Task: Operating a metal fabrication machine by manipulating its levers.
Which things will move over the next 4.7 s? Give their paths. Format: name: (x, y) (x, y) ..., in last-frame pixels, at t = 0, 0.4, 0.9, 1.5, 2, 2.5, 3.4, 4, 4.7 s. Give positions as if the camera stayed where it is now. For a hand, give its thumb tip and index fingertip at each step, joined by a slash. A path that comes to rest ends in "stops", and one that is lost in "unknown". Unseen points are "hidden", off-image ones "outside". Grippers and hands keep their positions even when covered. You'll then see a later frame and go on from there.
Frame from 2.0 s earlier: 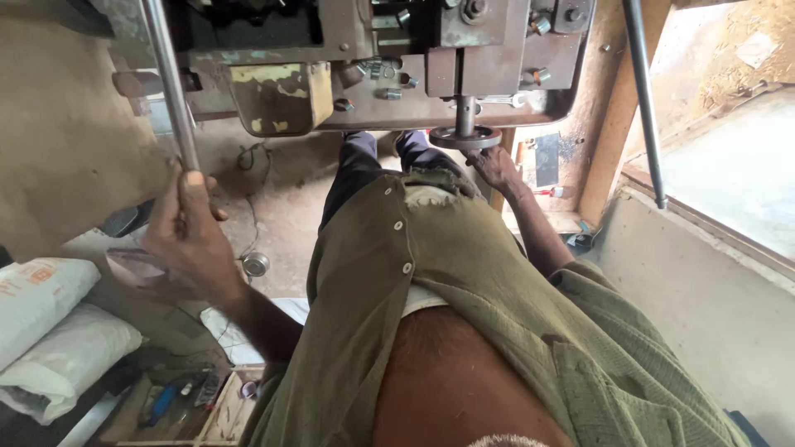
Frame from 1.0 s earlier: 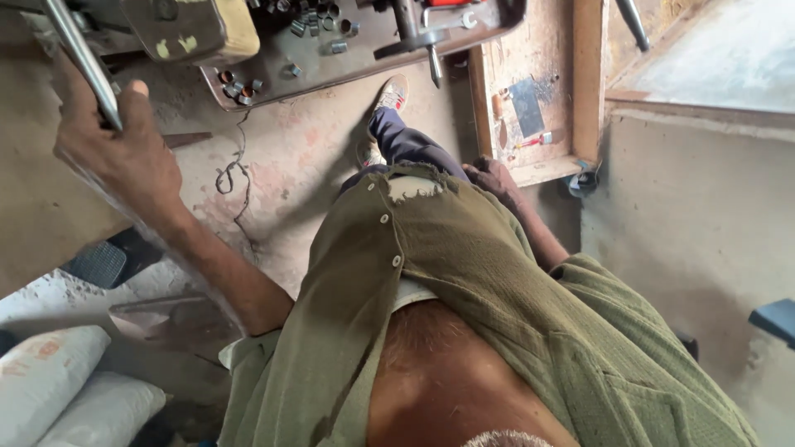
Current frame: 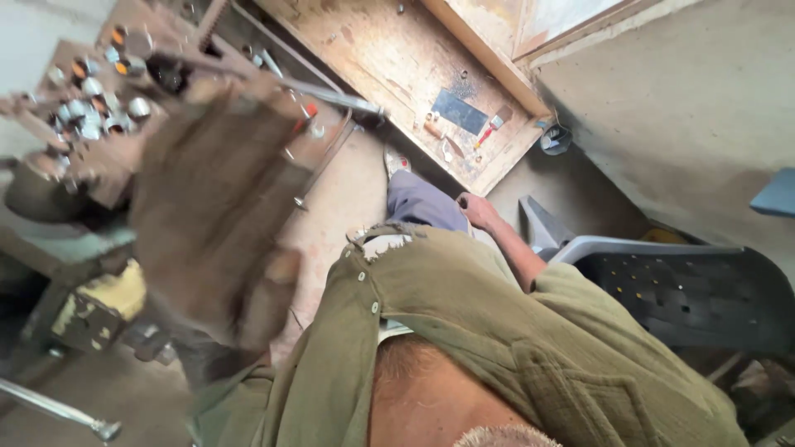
long shiny steel lever: (50, 405) (50, 405) (50, 405) (50, 405) outside outside outside outside (75, 17)
left hand: (237, 145)/(218, 78) (592, 443)/(642, 262) (394, 270)/(402, 210) (145, 134)/(149, 123) (158, 108)/(114, 80) (175, 100)/(131, 69) (174, 104)/(130, 81) (178, 99)/(138, 74) (178, 109)/(141, 87)
right hand: (454, 206)/(457, 203) (457, 218)/(461, 218) (456, 218)/(466, 228) (649, 45)/(643, 45) (461, 53)/outside (461, 18)/outside outside outside outside

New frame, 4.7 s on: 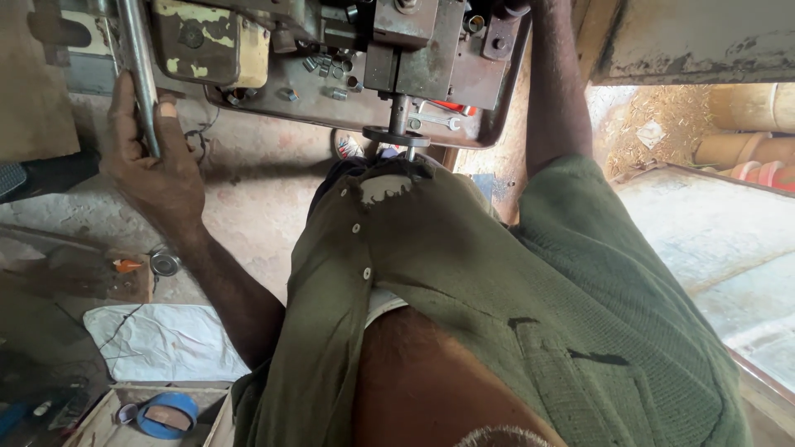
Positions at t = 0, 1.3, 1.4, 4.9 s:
long shiny steel lever: (139, 62) (132, 71) (133, 71) (150, 106)
left hand: (165, 117)/(127, 85) (161, 117)/(124, 90) (163, 117)/(126, 90) (168, 130)/(139, 103)
right hand: outside (463, 10)/outside (465, 7)/outside outside

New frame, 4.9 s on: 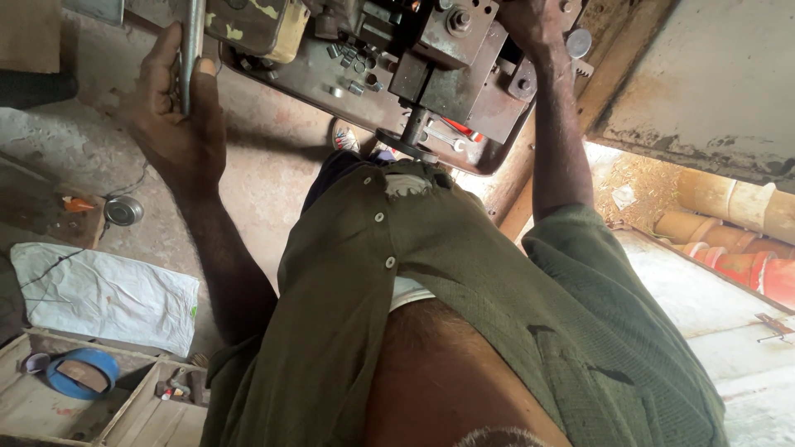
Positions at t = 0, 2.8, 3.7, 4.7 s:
long shiny steel lever: (194, 37) (203, 68) (90, 106) outside
metal handwheel with crank handle: (407, 147) (407, 147) (369, 156) (387, 152)
left hand: (203, 68)/(177, 31) (210, 86)/(187, 55) (124, 154)/(90, 129) (181, 93)/(157, 63)
right hand: outside outside (377, 159)/(389, 154) (560, 54)/(570, 48)

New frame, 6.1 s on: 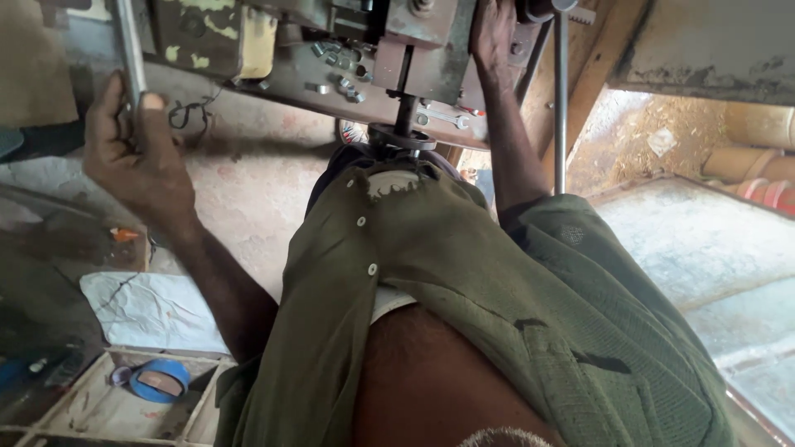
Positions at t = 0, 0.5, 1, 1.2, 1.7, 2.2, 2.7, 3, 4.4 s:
long shiny steel lever: (130, 50) (111, 5) outside (187, 14) (237, 27) (245, 35) (213, 42) (191, 35) outside
metal handwheel with crank handle: (401, 138) (401, 138) (401, 138) (401, 138) (401, 138) (401, 138) (401, 138) (401, 138) (378, 144)
left hand: (147, 102)/(116, 77) (122, 33)/outside (174, 51)/(155, 18) (236, 100)/(188, 43) (269, 156)/(233, 73) (254, 162)/(233, 73) (235, 155)/(211, 59) (220, 160)/(198, 58) outside
right hand: outside (478, 67)/(494, 48) (368, 48)/(376, 17) (371, 43)/(385, 28) (386, 20)/outside (377, 15)/(392, 12) (361, 114)/(359, 98) (384, 204)/(386, 194) (374, 154)/(368, 137)

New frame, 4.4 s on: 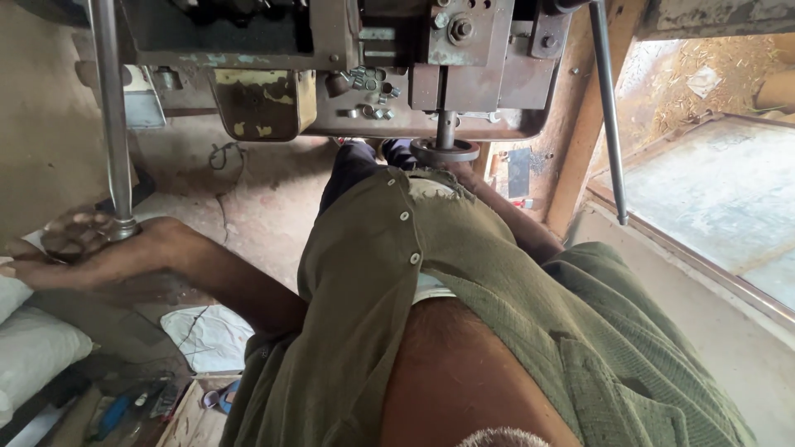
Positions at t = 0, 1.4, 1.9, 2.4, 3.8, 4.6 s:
long shiny steel lever: (112, 106) (46, 58) (57, 65) (57, 68) (62, 76) (63, 75)
metal handwheel with crank handle: (445, 150) (444, 140) (443, 142) (441, 138) stops
left hand: (37, 283)/(7, 247) outside outside outside outside outside
right hand: (433, 158)/(425, 142) (399, 171)/(399, 156) (430, 165)/(429, 159) (456, 172)/(449, 170) (512, 154)/(466, 155) (427, 158)/(418, 164)

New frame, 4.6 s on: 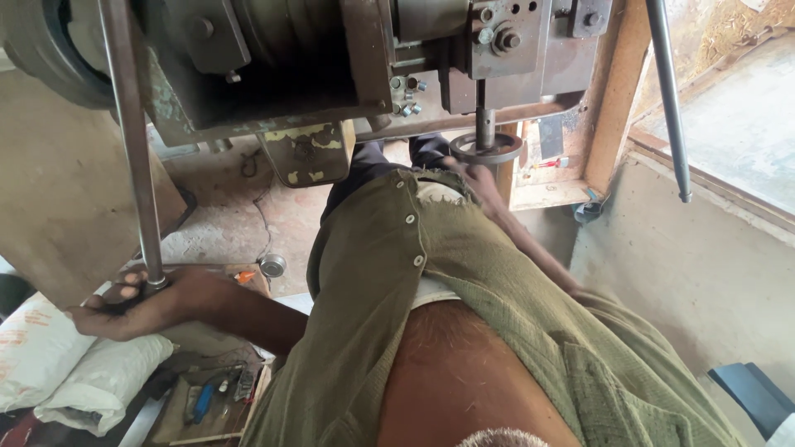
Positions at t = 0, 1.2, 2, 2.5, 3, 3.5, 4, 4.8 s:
long shiny steel lever: (133, 130) (137, 124) (125, 128) (124, 127) (134, 129) (160, 126) (134, 128) (139, 130)
left hand: (92, 307)/(84, 288) (113, 270)/(74, 296) (73, 322)/(89, 293) (90, 304)/(74, 295) (81, 317)/(96, 289) (158, 265)/(111, 300) (109, 284)/(78, 297) (112, 280)/(78, 293)
right hand: (463, 152)/(455, 157) (455, 155)/(448, 156) (533, 141)/(499, 146) (541, 135)/(499, 138) (469, 151)/(464, 152) (480, 149)/(470, 145) (491, 150)/(491, 148) (550, 134)/(508, 142)

